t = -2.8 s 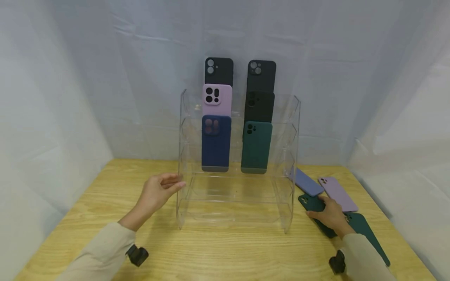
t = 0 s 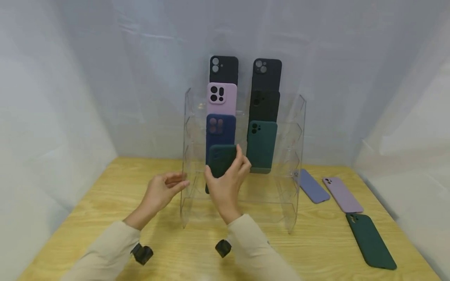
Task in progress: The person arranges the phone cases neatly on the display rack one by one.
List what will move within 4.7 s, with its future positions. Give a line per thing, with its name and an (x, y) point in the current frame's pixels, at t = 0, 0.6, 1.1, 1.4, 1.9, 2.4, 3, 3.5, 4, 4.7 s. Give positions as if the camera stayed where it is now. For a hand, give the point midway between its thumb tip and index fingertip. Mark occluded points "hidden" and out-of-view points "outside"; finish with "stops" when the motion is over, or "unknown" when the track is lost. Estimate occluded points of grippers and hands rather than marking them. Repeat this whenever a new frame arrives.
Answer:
right hand: (217, 155) (212, 158) (219, 160) (241, 160) (298, 167) (309, 175) (300, 184) (305, 193) (296, 187) (308, 166)

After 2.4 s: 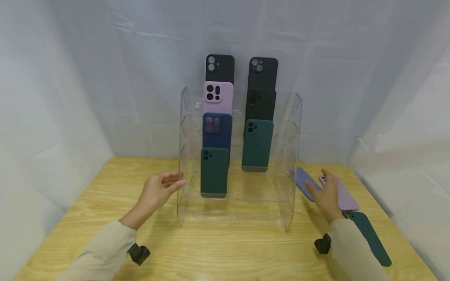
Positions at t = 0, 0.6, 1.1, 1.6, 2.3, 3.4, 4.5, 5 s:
periwinkle blue phone case: (307, 183) (305, 182) (308, 189) (305, 188) (313, 179) (275, 159) (255, 174) (255, 174)
right hand: (306, 173) (297, 183) (302, 191) (293, 186) (304, 165) (271, 150) (248, 164) (261, 165)

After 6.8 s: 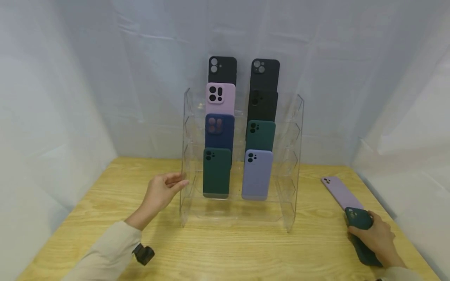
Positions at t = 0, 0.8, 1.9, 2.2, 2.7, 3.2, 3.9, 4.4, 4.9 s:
dark green phone case: hidden (312, 206) (219, 193) (216, 197) stops

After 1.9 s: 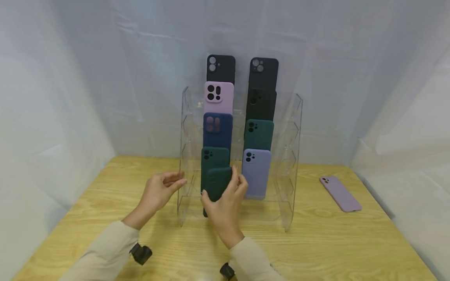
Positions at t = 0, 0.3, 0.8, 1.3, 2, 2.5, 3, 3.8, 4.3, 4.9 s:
lilac phone case: (340, 194) (340, 194) (340, 194) (340, 194) (340, 194) (340, 194) (336, 193) (326, 198) (328, 198) (317, 183)
right hand: (214, 177) (209, 181) (209, 185) (220, 180) (310, 171) (333, 185) (332, 198) (316, 197) (316, 188) (312, 170)

